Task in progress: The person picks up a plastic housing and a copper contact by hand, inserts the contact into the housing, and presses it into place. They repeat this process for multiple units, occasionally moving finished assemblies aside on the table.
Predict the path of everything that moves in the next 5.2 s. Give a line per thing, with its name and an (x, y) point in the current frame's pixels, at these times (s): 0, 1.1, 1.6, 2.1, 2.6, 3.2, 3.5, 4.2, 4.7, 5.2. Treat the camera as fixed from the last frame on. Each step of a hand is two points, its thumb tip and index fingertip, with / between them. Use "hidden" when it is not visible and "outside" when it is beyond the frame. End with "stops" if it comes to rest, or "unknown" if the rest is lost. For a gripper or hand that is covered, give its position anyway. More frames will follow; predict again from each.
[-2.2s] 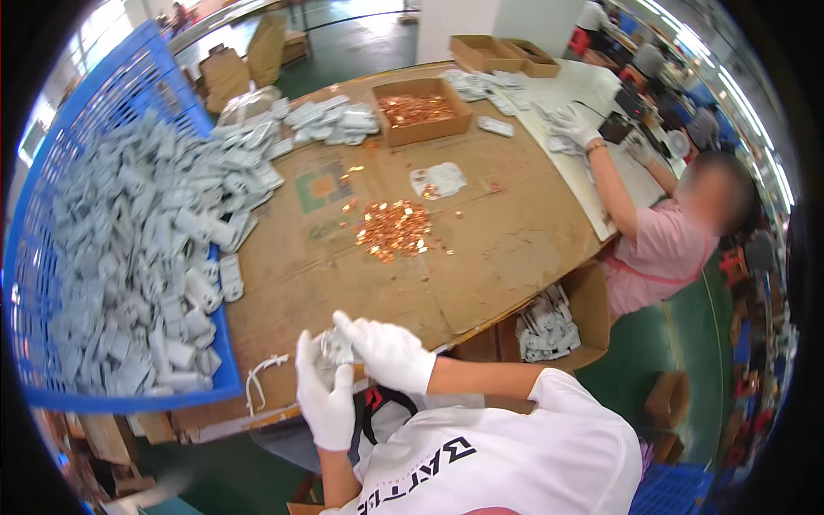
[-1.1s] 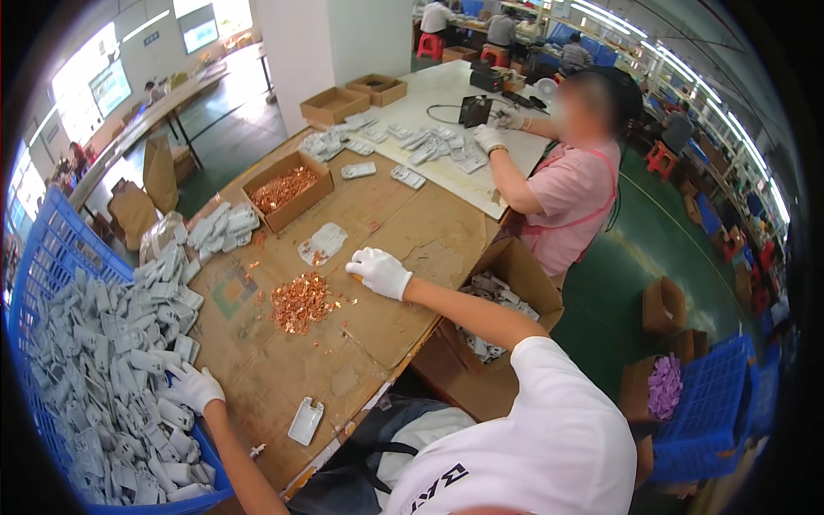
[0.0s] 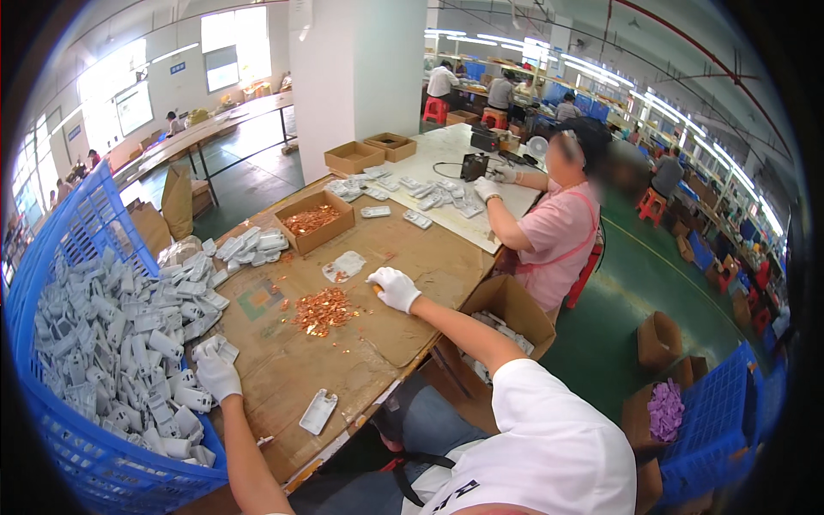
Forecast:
small orange-handled tool: (377, 288) (370, 291) (303, 357) (301, 373) (296, 404) (350, 427) (378, 447) (382, 444) (407, 230) (383, 306)
light gray plastic housing: hidden (205, 349) (272, 359) (290, 394) (276, 409) (329, 432) (356, 452) (358, 437) (406, 221) (418, 215)
left hand: (217, 358)/(210, 348) (206, 353)/(200, 353) (273, 368)/(265, 358) (306, 390)/(286, 377) (276, 407)/(278, 390) (348, 439)/(328, 426) (366, 455)/(356, 448) (368, 442)/(355, 440) (253, 367)/(237, 356) (261, 363)/(240, 349)
right hand: (376, 289)/(371, 283) (376, 293)/(373, 291) (307, 354)/(297, 347) (305, 378)/(298, 363) (299, 404)/(285, 395) (350, 425)/(338, 423) (375, 444)/(363, 442) (377, 439)/(361, 434) (408, 233)/(404, 218) (389, 299)/(374, 295)

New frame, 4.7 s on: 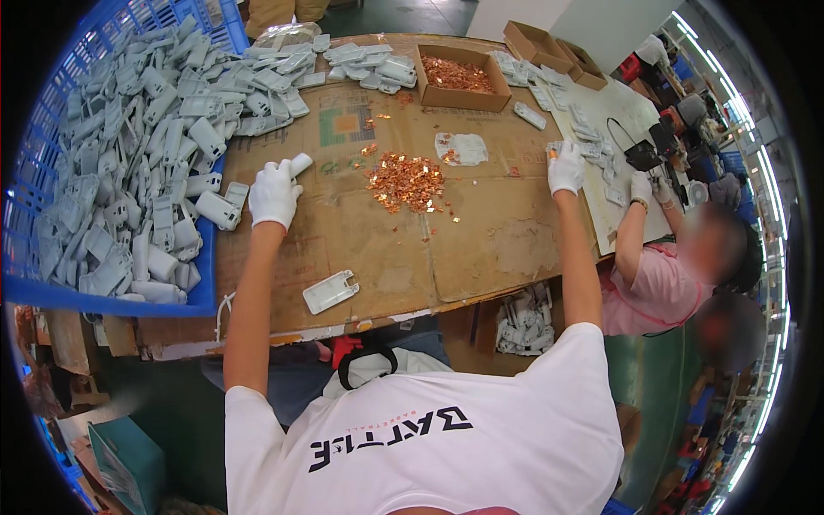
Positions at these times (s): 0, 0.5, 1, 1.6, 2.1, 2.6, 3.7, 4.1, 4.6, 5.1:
small orange-handled tool: (552, 154) (478, 215) (448, 205) (454, 194) (339, 221) (325, 339) (371, 387) (380, 393) (358, 388) (430, 240)
light gray plastic housing: (559, 148) (573, 158) stops
light gray plastic housing: (276, 189) (276, 189) (276, 189) (276, 189) (333, 229) hidden (344, 404) (353, 407) (338, 398) (442, 210)
light gray plastic housing: (294, 167) (301, 170) (307, 164) (296, 196) (293, 203) stops
left hand: (302, 188)/(290, 169) (312, 188)/(299, 161) (309, 175)/(301, 161) (328, 213)/(324, 197) (332, 226)/(329, 207) (323, 351)/(310, 336) (349, 393)/(347, 389) (357, 399)/(358, 394) (345, 381)/(343, 377) (321, 357)/(303, 314)
right hand: (552, 158)/(558, 142) (489, 211)/(478, 198) (450, 203)/(447, 195) (458, 194)/(457, 191) (339, 222)/(333, 214) (324, 342)/(316, 334) (361, 390)/(357, 383) (380, 394)/(362, 387) (354, 389)/(347, 371) (439, 231)/(451, 190)

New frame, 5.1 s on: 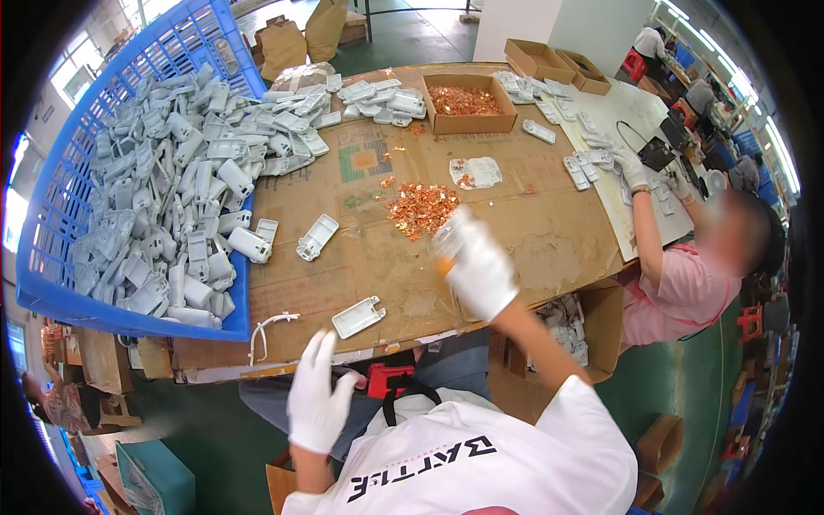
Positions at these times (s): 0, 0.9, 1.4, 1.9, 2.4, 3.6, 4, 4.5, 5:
small orange-handled tool: (444, 265) (393, 249) (363, 240) (339, 279) (313, 324) (330, 304) (335, 285) (366, 259) hidden
light gray plastic housing: (449, 236) (584, 169) (584, 169) (584, 169) (584, 169) (584, 169) (584, 169) (584, 169) hidden
light gray plastic housing: (317, 237) (317, 238) (317, 347) (328, 382) (292, 345) (315, 319) (321, 299) (361, 281) hidden
left hand: (346, 382)/(327, 342) (330, 382)/(315, 350) (302, 328)/(309, 312) (341, 387)/(323, 364) (309, 336)/(288, 317) (321, 312)/(315, 300) (322, 280)/(317, 276) (331, 296)/(317, 274) (267, 455)/(263, 454)
right hand: (453, 257)/(459, 216) (338, 238)/(323, 233) (370, 248)/(358, 242) (405, 182)/(400, 180) (313, 317)/(301, 314) (330, 302)/(316, 290) (340, 283)/(323, 270) (370, 254)/(360, 236) (573, 142)/(575, 143)

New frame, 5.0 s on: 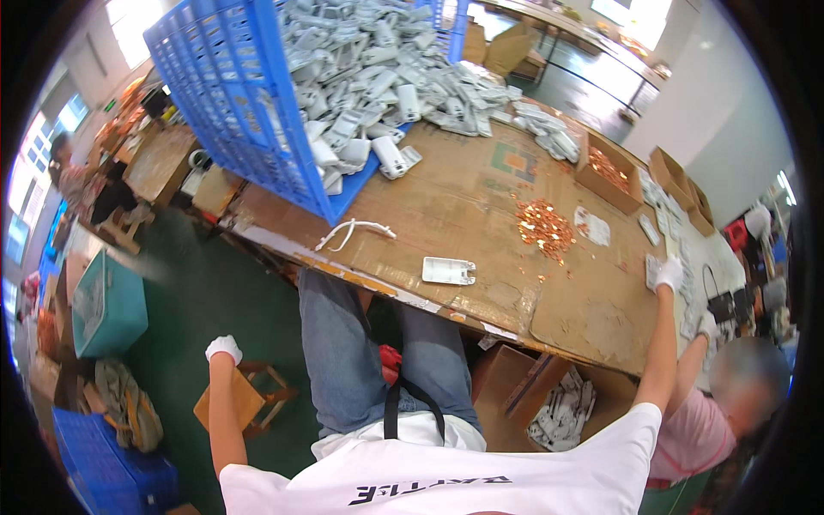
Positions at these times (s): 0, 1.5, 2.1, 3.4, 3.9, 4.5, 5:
small orange-handled tool: hidden hidden (343, 301) (368, 229) (370, 191) (493, 250) (500, 235)
light gray plastic housing: (389, 157) (436, 172) (323, 313) (316, 298) (348, 247) (387, 218) (471, 194)
light gray plastic housing: hidden (456, 139) (444, 200) stops
left hand: (239, 351)/(235, 348) (342, 314)/(337, 298) (338, 301)/(335, 274) (331, 297)/(315, 268) (357, 248)/(347, 223) (381, 221)/(377, 191) (459, 195)/(462, 163)
right hand: (663, 256)/(664, 257) (464, 148)/(463, 143) (348, 305)/(324, 294) (365, 233)/(360, 230) (377, 193)/(363, 190) (494, 251)/(491, 251) (485, 250)/(483, 248)

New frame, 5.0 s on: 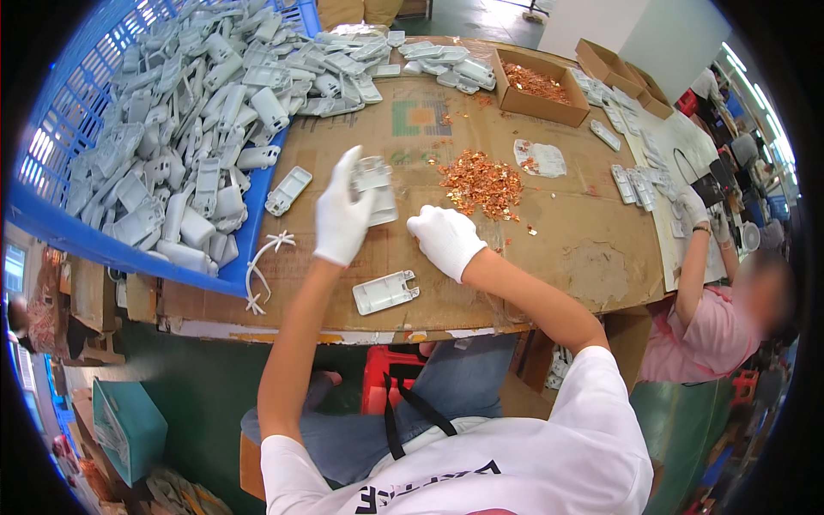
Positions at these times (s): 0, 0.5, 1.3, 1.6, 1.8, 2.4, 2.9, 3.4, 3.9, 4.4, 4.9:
small orange-handled tool: (435, 214) (437, 192) (443, 194) (441, 189) (432, 200) (411, 214) (405, 220) (631, 169) (528, 185) (536, 184) (543, 171)
light gray plastic housing: (375, 191) (425, 195) (435, 205) (433, 198) (425, 201) (398, 194) (404, 186) (641, 178) hidden hidden hidden
light gray plastic housing: (351, 206) (351, 206) (351, 206) (351, 206) (351, 206) (351, 206) (351, 206) (350, 203) (350, 200) (349, 198) (368, 222)
left hand: (368, 189)/(356, 150) (429, 192)/(422, 161) (430, 202)/(432, 168) (431, 196)/(427, 166) (420, 192)/(418, 174) (406, 195)/(404, 185) (405, 185)/(405, 164) (369, 171)/(366, 171) (368, 163)/(358, 178) (337, 158)/(351, 159) (370, 200)/(375, 187)
right hand: (426, 234)/(423, 232) (435, 192)/(435, 182) (437, 191)/(440, 183) (444, 189)/(439, 171) (431, 199)/(426, 176) (405, 217)/(414, 181) (409, 213)/(419, 161) (631, 169)/(647, 162) (528, 184)/(521, 180) (539, 183)/(534, 183) (548, 170)/(538, 165)

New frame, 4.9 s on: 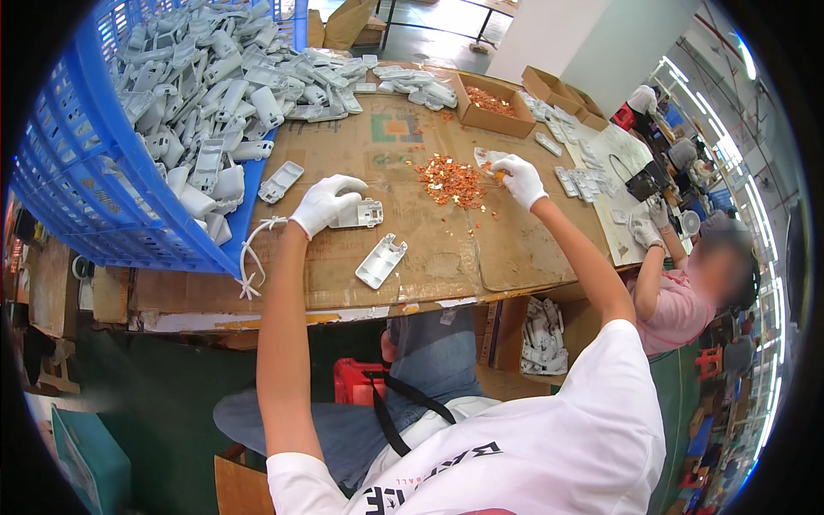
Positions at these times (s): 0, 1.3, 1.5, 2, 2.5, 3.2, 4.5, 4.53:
small orange-handled tool: (500, 175) (397, 191) (339, 224) (358, 372) (376, 388) (396, 408) (404, 425) (400, 426)
light gray plastic housing: (357, 214) (358, 198) (337, 255) hidden hidden hidden hidden hidden
left hand: (356, 196)/(359, 186) (359, 199)/(353, 173) (326, 225)/(328, 209) (362, 386)/(347, 366) (377, 409)/(373, 404) (399, 414)/(382, 403) (361, 437)/(343, 429) (361, 438)/(343, 430)
right hand: (503, 174)/(495, 170) (397, 190)/(391, 182) (342, 230)/(325, 210) (349, 373)/(341, 358) (390, 387)/(379, 383) (392, 410)/(386, 407) (402, 426)/(394, 431) (400, 426)/(392, 431)

